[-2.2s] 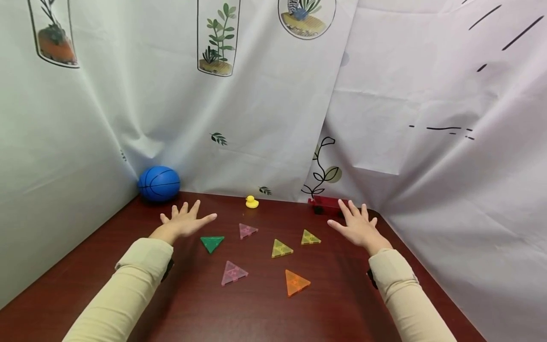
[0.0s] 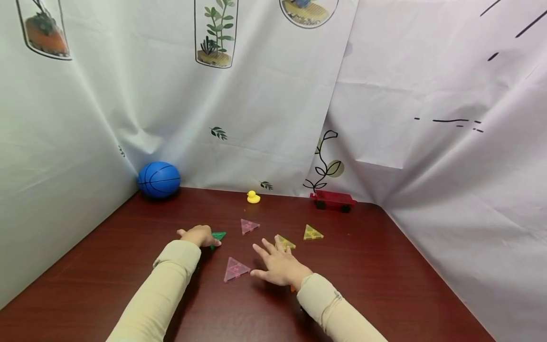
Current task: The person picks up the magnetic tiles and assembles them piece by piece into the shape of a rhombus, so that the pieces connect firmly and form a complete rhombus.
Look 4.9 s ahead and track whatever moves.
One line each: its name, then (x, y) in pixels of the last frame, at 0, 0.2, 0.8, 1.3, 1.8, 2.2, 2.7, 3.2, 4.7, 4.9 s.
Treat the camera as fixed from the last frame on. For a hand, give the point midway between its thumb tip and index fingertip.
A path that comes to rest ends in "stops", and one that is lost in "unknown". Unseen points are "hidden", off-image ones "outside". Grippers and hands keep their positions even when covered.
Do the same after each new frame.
green triangular magnetic tile: (218, 237) (218, 237) (217, 237) (216, 241) (215, 256) (221, 265) (223, 266) (225, 266) (226, 272) (225, 272)
left hand: (208, 244) (208, 244) (208, 245) (207, 240) (208, 251) (214, 258) (219, 258) (223, 261) (225, 264) (223, 265)

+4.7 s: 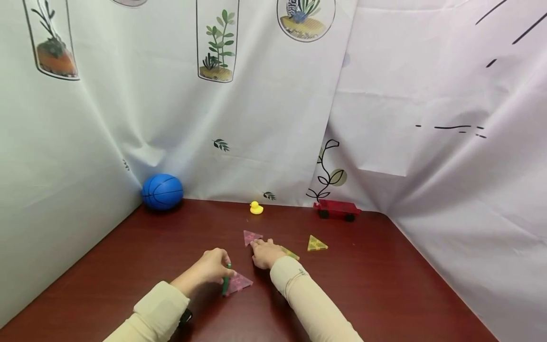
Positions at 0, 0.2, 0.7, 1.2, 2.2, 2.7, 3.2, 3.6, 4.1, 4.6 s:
pink triangular magnetic tile: (250, 237) (250, 237) (250, 239) (250, 239) (252, 257) (251, 258) (251, 260) (254, 261) (258, 262) (241, 284)
right hand: (247, 253) (244, 251) (244, 254) (244, 255) (251, 278) (252, 275) (244, 275) (247, 268) (253, 261) (238, 283)

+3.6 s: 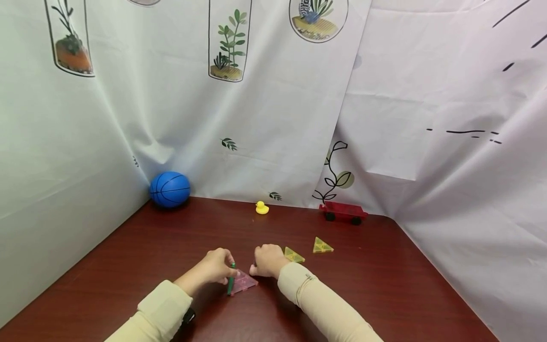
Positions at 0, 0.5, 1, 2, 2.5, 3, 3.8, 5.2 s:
green triangular magnetic tile: (232, 281) (232, 279) (230, 277) (236, 273) (234, 274) (243, 270) stops
pink triangular magnetic tile: (260, 261) (264, 262) (247, 284) (243, 285) (245, 286) (245, 286) (245, 286) hidden
left hand: (230, 275) (231, 274) (230, 274) (231, 281) (231, 281) (233, 277) (257, 281) (284, 293)
right hand: (253, 268) (259, 260) (244, 283) (237, 285) (254, 271) (275, 264) (286, 260) (287, 262)

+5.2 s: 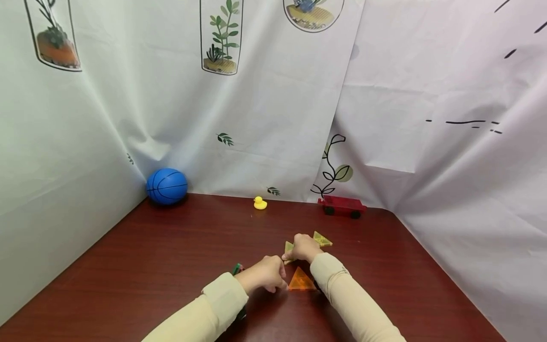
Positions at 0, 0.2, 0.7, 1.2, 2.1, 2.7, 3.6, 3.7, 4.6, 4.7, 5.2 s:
yellow triangular magnetic tile: (290, 251) (293, 255) (302, 254) (310, 273) (303, 286) stops
right hand: (285, 259) (288, 259) (299, 255) (306, 274) (303, 288) (303, 285) (309, 279) (311, 278) (316, 260) (316, 259) (313, 249)

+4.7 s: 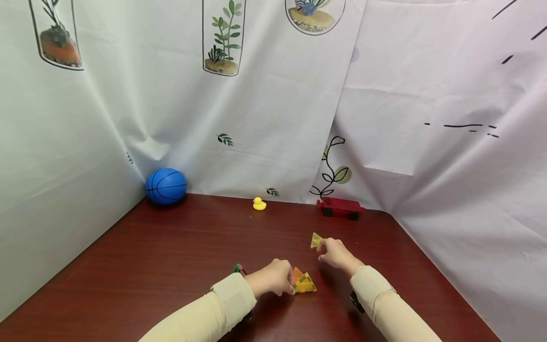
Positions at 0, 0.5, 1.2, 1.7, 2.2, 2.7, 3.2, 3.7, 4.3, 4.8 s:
yellow triangular magnetic tile: (316, 241) (315, 241) (315, 241) (314, 240) (313, 244) (313, 250) (315, 256) (316, 262) (313, 270) (309, 270)
right hand: (316, 259) (313, 250) (311, 250) (310, 251) (310, 255) (312, 263) (318, 259) (313, 263) (309, 272) (305, 274)

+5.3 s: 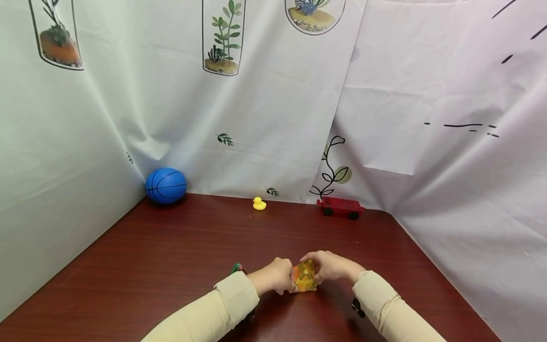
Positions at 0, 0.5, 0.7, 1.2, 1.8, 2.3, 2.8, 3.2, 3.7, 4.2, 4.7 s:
green triangular magnetic tile: (236, 268) (236, 268) (236, 268) (236, 268) (236, 268) (236, 268) (236, 268) (237, 273) (240, 268) (247, 265) (249, 263)
left hand: (291, 295) (290, 293) (289, 293) (289, 293) (282, 283) (255, 263) (230, 273) (229, 285) (234, 280) (236, 278) (240, 279)

